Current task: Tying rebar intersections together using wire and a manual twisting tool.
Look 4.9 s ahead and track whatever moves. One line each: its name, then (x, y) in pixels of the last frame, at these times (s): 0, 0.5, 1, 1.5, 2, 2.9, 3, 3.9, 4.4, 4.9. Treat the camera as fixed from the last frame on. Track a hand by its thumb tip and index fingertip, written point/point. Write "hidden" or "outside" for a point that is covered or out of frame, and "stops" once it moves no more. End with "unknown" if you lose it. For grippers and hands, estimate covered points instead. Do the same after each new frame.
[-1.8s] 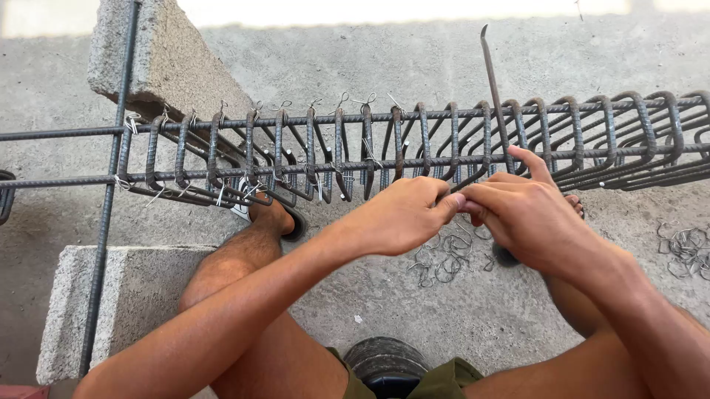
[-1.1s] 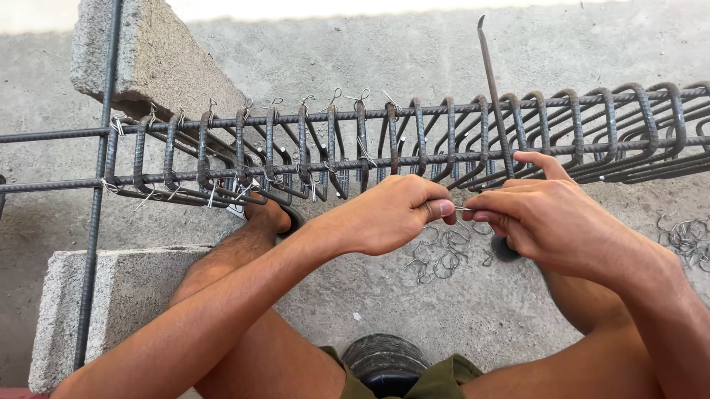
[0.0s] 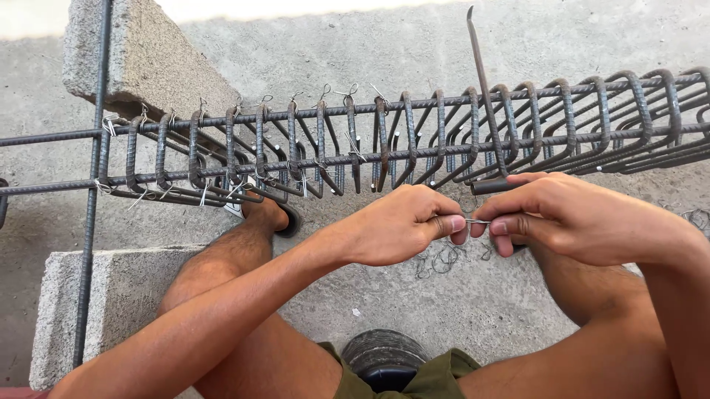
folded tie wire: (476, 221) (473, 217) (460, 171) (465, 163) (457, 221) (455, 212) (457, 202) (444, 217) (448, 199) (451, 204)
left hand: (455, 225)/(454, 247) (453, 219)/(455, 243) (444, 167)/(450, 201) (440, 160)/(451, 195) (439, 233)/(426, 252) (448, 211)/(432, 243) (449, 196)/(446, 237) (433, 209)/(430, 242) (441, 185)/(428, 221) (443, 187)/(424, 219)
right hand: (499, 229)/(482, 242) (496, 220)/(476, 235) (490, 167)/(474, 163) (511, 158)/(499, 163) (515, 215)/(482, 207) (492, 220)/(461, 207) (491, 207)/(463, 205) (458, 224)/(465, 214) (483, 208)/(459, 202) (491, 215)/(459, 223)

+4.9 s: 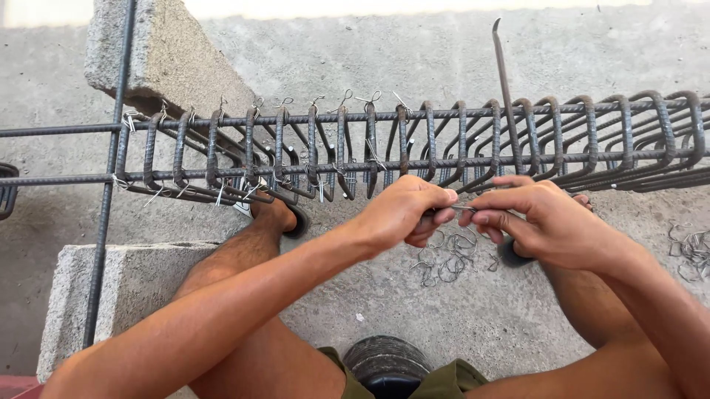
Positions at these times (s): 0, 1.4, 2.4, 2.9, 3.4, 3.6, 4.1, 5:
folded tie wire: (461, 207) (454, 198) (450, 217) (455, 208) (451, 174) (456, 166) (442, 158) (449, 146)
left hand: (454, 190)/(434, 221) (464, 149)/(418, 182) (492, 164)/(426, 200) (499, 159)/(442, 197) (463, 123)/(431, 173) (463, 116)/(435, 174) (445, 106)/(412, 148) (433, 121)/(417, 155)
right hand: (501, 220)/(469, 226) (456, 217)/(454, 199) (453, 247)/(447, 252) (460, 247)/(450, 247) (463, 182)/(457, 213) (470, 174)/(471, 212) (480, 179)/(476, 193) (484, 140)/(505, 154)

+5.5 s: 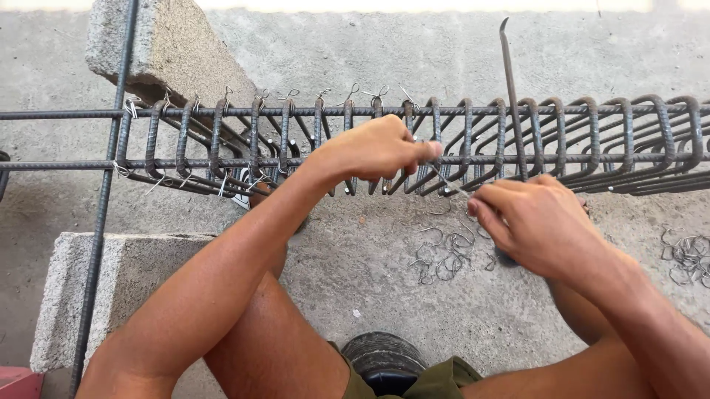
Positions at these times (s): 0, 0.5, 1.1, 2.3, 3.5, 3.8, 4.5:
folded tie wire: (449, 185) (443, 206) (420, 184) (409, 177) (419, 171) hidden hidden
left hand: (442, 150)/(405, 181) (409, 167)/(379, 153) (388, 129)/(398, 128) (380, 141)/(386, 133) (418, 169)/(399, 144) (413, 162)/(397, 164) (394, 142)/(400, 152)
right hand: (471, 209)/(481, 217) (466, 225)/(481, 240) (435, 197)/(428, 205) (417, 185)/(416, 203) (422, 158)/(428, 196) (473, 143)/(470, 177) (511, 164)/(530, 123)

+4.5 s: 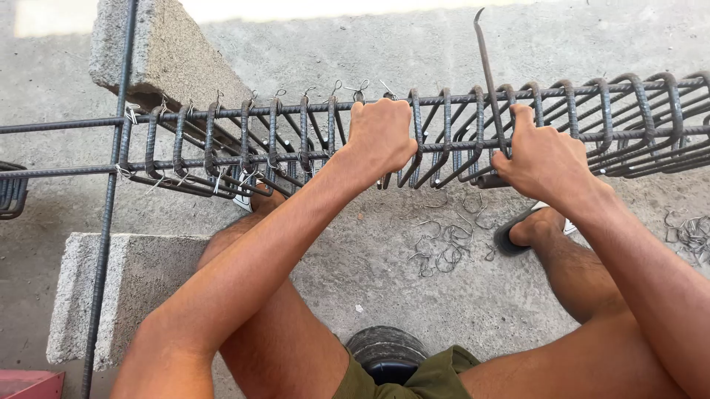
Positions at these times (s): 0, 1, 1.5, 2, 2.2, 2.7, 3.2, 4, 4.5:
T-handled steel twisting hook: (494, 101) (503, 247) (481, 230) (453, 239) (434, 241) (431, 238) (436, 235) (434, 235) (428, 237)
left hand: (390, 135)/(397, 144) (410, 136)/(416, 138) (428, 148)/(418, 135) (438, 137)/(423, 125) (435, 138)/(417, 123) (425, 129)/(407, 123) (409, 118)/(403, 135) (397, 117)/(399, 124) (392, 119)/(395, 126)
right hand: (505, 150)/(523, 110) (573, 313)/(546, 257) (541, 299)/(522, 240) (486, 324)/(480, 271) (451, 318)/(453, 271) (452, 308)/(445, 278) (464, 307)/(453, 274) (466, 301)/(442, 278) (449, 301)/(438, 278)

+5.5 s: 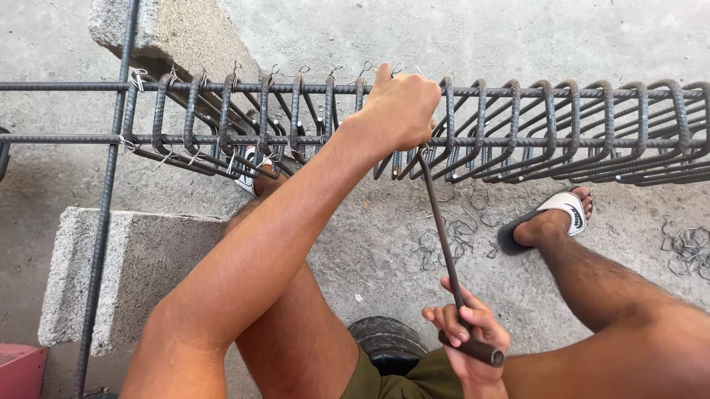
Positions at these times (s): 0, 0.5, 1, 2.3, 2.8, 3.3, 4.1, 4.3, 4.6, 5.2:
T-handled steel twisting hook: (443, 239) (433, 252) (445, 261) (433, 140) (442, 138) (460, 187) (469, 231) (476, 225) (480, 227) (474, 222)
left hand: (418, 122)/(412, 128) (443, 132)/(417, 122) (435, 144)/(426, 121) (424, 123)/(411, 128) (422, 72)/(405, 85) (426, 130)/(418, 127) (412, 128)/(423, 136) (416, 128)/(425, 137) (423, 128)/(429, 135) (438, 125)/(426, 125)
right hand: (468, 309)/(443, 278) (465, 319)/(447, 285) (477, 329)/(461, 295) (439, 192)/(439, 169) (445, 193)/(443, 169) (471, 255)/(471, 220) (504, 304)/(504, 266) (526, 302)/(520, 266) (527, 304)/(521, 267) (517, 295)/(508, 262)

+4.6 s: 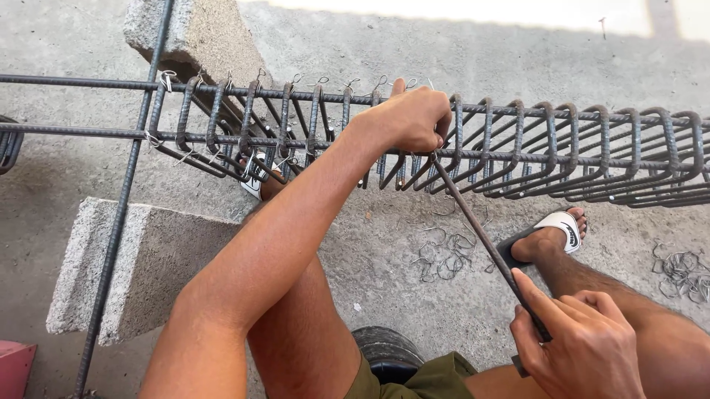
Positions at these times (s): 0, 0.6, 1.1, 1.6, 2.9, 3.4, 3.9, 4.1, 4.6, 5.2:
T-handled steel twisting hook: (481, 237) (475, 232) (467, 234) (465, 233) (475, 269) (518, 252) (517, 142) (487, 129) (453, 141) (425, 149)
folded tie wire: (434, 154) (433, 150) (433, 151) (432, 150) (428, 138) stops
left hand: (429, 141)/(435, 148) (443, 139)/(431, 139) (428, 131)/(432, 136) (425, 128)/(431, 135) (442, 134)/(417, 131) (416, 96)/(402, 106) (424, 121)/(405, 117) (419, 132)/(413, 130) (416, 131)/(413, 135) (408, 89)/(395, 101)
right hand: (525, 312)/(520, 277) (516, 304)/(507, 271) (491, 317)/(492, 281) (488, 316)/(491, 281) (520, 315)/(502, 298) (571, 318)/(558, 285) (528, 214)/(531, 171) (495, 185)/(499, 150) (462, 180)/(462, 152) (425, 210)/(432, 169)

